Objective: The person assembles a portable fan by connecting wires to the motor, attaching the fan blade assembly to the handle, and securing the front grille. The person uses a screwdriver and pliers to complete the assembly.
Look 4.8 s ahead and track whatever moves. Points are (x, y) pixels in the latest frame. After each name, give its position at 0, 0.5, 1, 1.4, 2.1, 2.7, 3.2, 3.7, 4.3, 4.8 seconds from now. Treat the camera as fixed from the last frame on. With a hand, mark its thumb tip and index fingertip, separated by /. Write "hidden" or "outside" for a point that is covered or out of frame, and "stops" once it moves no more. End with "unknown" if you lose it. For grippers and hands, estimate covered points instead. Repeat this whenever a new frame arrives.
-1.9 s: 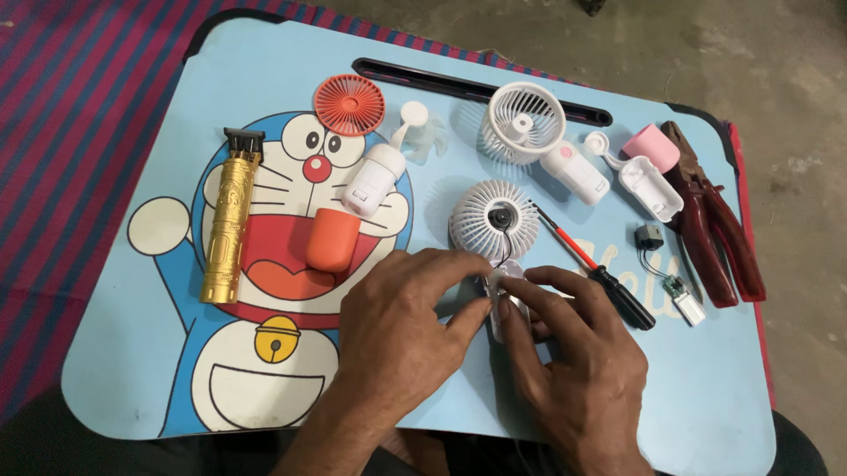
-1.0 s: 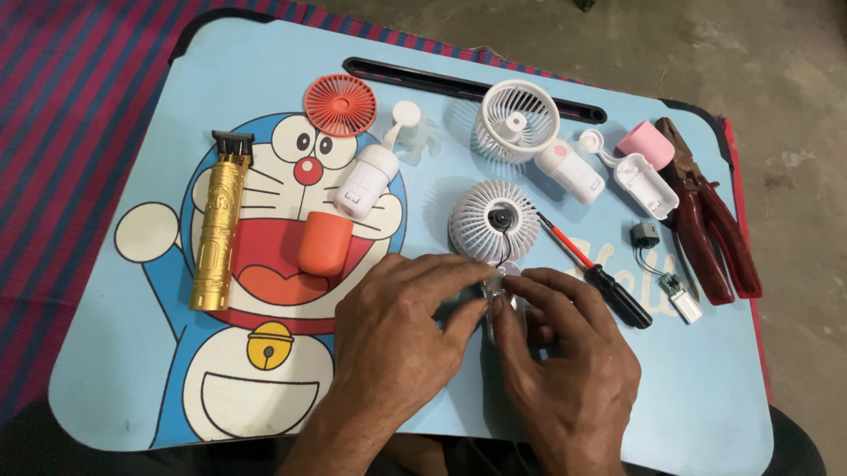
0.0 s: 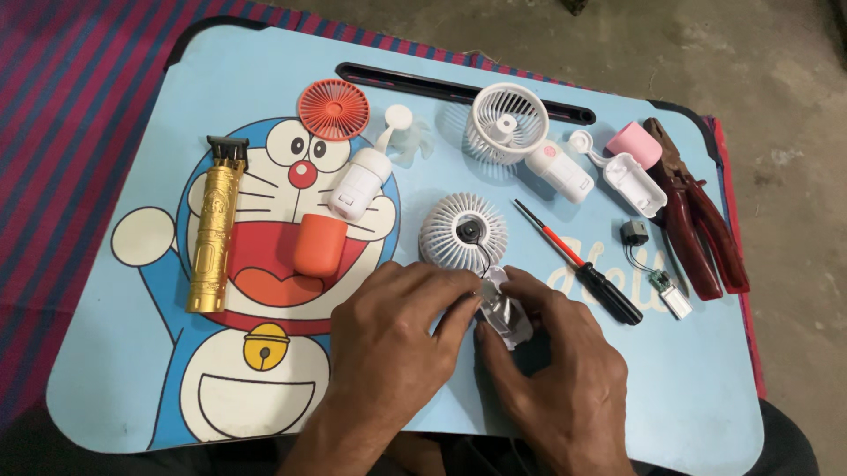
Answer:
left hand: (474, 298)/(471, 282) (474, 311)/(483, 285) (459, 306)/(476, 288) (460, 306)/(478, 286) (454, 310)/(477, 289) (453, 309)/(477, 286) (459, 307)/(470, 295) (452, 311)/(479, 291) (461, 318)/(486, 291) (454, 310)/(478, 285)
right hand: (486, 333)/(512, 279) (486, 335)/(509, 293) (490, 336)/(508, 289) (490, 337)/(512, 290) (487, 334)/(506, 287) (484, 332)/(500, 289) (483, 333)/(499, 290) (492, 333)/(522, 295) (492, 331)/(524, 293) (505, 325)/(526, 295)

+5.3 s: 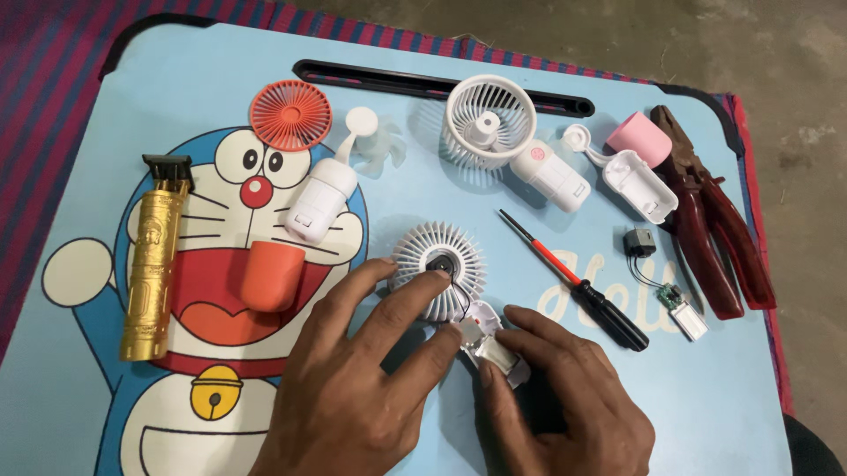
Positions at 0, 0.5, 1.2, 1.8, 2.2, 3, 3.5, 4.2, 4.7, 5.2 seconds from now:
white handheld fan with open handle and exposed wiring: (455, 296) (454, 300) (453, 301) (454, 300) (455, 298) (456, 301) (455, 304) (453, 306) (442, 318) (441, 324)
left hand: (423, 356)/(446, 332) (431, 352)/(430, 330) (441, 356)/(434, 337) (438, 360)/(453, 335) (430, 362)/(451, 338) (432, 361)/(453, 333) (438, 365)/(452, 333) (408, 349)/(385, 301) (429, 370)/(378, 264) (421, 369)/(375, 263)
right hand: (486, 372)/(507, 342) (482, 374)/(504, 342) (477, 371)/(501, 338) (474, 383)/(502, 340) (471, 383)/(502, 337) (473, 380)/(494, 330) (471, 381)/(480, 332) (476, 383)/(481, 340) (471, 393)/(474, 349) (477, 394)/(479, 356)

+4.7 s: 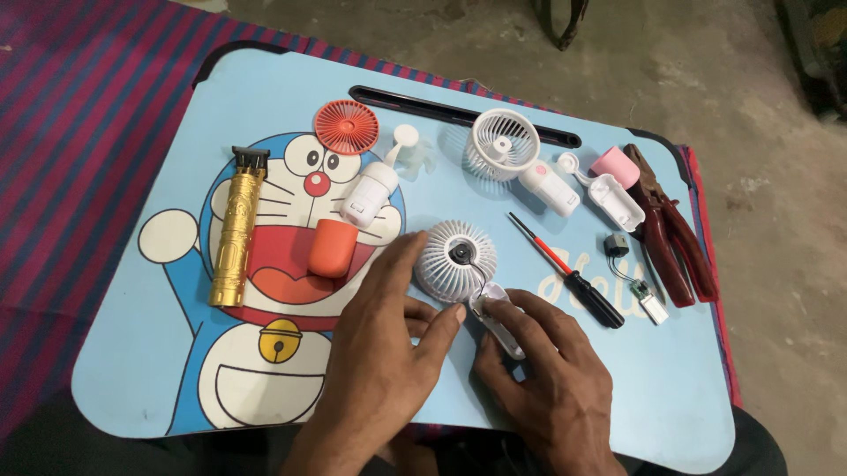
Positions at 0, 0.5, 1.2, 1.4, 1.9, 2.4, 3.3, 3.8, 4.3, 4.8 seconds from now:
white handheld fan with open handle and exposed wiring: (467, 276) (471, 276) (456, 289) (453, 290) (453, 291) (462, 297) (476, 304) (480, 299) (486, 304) (477, 315)
left hand: (459, 313)/(418, 230) (455, 308)/(422, 223) (467, 321)/(392, 237) (470, 321)/(392, 237) (472, 324)/(390, 237) (476, 336)/(395, 244) (488, 354)/(406, 246) (489, 355)/(400, 209) (470, 357)/(404, 211) (478, 376)/(424, 225)
right hand: (486, 344)/(492, 303) (493, 340)/(500, 302) (482, 347)/(531, 305) (483, 351)/(517, 315) (481, 352)/(524, 324) (484, 355)/(532, 326) (500, 377)/(555, 356) (505, 375)/(566, 351) (525, 366)/(576, 343) (516, 383)/(563, 357)

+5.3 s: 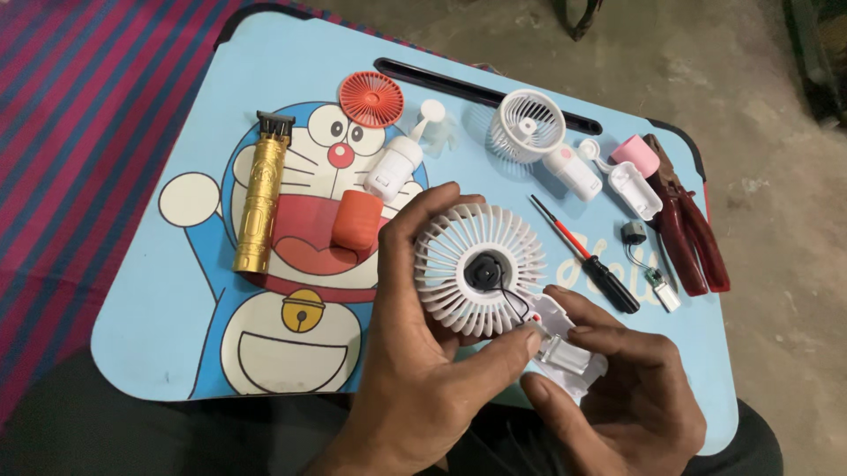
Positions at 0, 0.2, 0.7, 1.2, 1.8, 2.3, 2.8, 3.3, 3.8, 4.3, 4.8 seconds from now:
white handheld fan with open handle and exposed wiring: (503, 292) (496, 284) (505, 279) (511, 285) (513, 287) (512, 285) (507, 282) (504, 279) (498, 279) (492, 272) (490, 251)
left hand: (529, 339)/(455, 195) (522, 328)/(449, 195) (521, 338)/(460, 194) (517, 336)/(468, 196) (522, 337)/(474, 200) (522, 335)/(472, 200) (522, 332)/(468, 197) (520, 323)/(457, 197) (515, 319)/(454, 198) (513, 307)/(447, 198) (513, 286)/(440, 184)
right hand: (534, 370)/(581, 336) (550, 363)/(571, 324) (560, 363)/(576, 316) (575, 372)/(584, 325) (573, 372)/(584, 331) (574, 362)/(587, 322) (573, 365)/(583, 319) (562, 358)/(574, 313) (555, 355)/(571, 313) (550, 344)/(562, 297) (552, 310)/(557, 269)

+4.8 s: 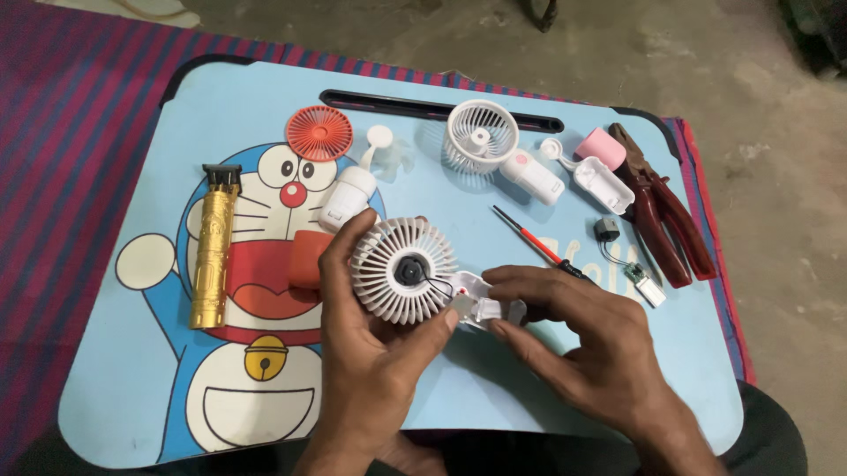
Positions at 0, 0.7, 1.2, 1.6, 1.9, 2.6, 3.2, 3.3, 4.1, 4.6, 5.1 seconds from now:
white handheld fan with open handle and exposed wiring: (427, 280) (451, 188) (454, 151) (451, 158) (448, 164) (453, 170) (456, 164) (458, 162) (473, 159) (467, 170) (463, 173)
left hand: (449, 313)/(371, 222) (467, 222)/(405, 122) (468, 181)/(408, 92) (470, 184)/(395, 87) (475, 184)/(402, 93) (475, 193)/(408, 103) (461, 192)/(408, 100) (453, 197)/(409, 99) (476, 194)/(427, 97) (491, 195)/(468, 145) (489, 207)/(462, 146)
right hand: (500, 329)/(497, 288) (504, 250)/(509, 205) (494, 203)/(510, 164) (498, 214)/(504, 176) (497, 223)/(502, 186) (496, 228)/(506, 185) (480, 222)/(498, 178) (481, 223)/(502, 178) (507, 225)/(511, 189) (517, 218)/(494, 195) (516, 221)/(496, 199)

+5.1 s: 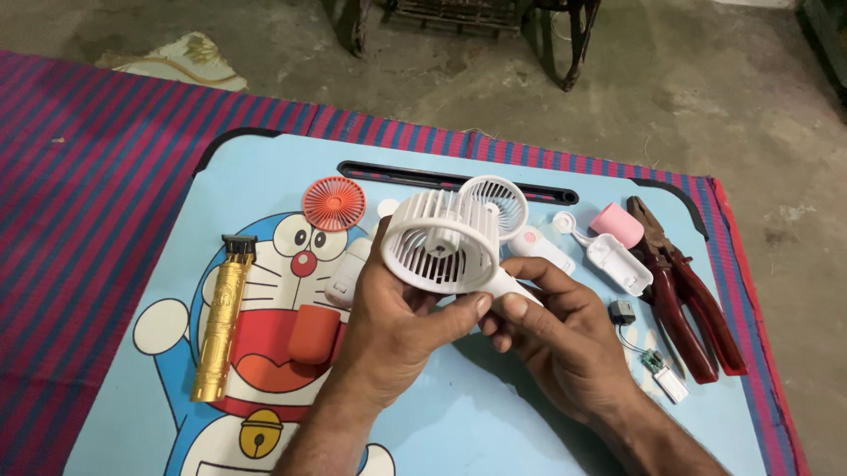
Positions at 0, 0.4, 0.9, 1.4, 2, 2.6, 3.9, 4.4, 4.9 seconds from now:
white handheld fan with open handle and exposed wiring: (459, 255) (461, 255) (462, 255) (462, 256) (463, 256) (459, 256) (457, 263) (457, 263) (477, 247)
left hand: (481, 300)/(456, 232) (480, 300)/(458, 234) (479, 302)/(458, 234) (481, 303)/(459, 235) (481, 302)/(459, 232) (479, 309)/(447, 224) (476, 298)/(453, 221) (470, 299)/(450, 224) (468, 300)/(448, 205)
right hand: (517, 303)/(497, 274) (516, 303)/(499, 272) (515, 305)/(498, 274) (515, 305)/(495, 274) (516, 304)/(497, 273) (515, 305)/(496, 274) (489, 314)/(501, 280) (485, 317)/(498, 284) (505, 304)/(518, 263)

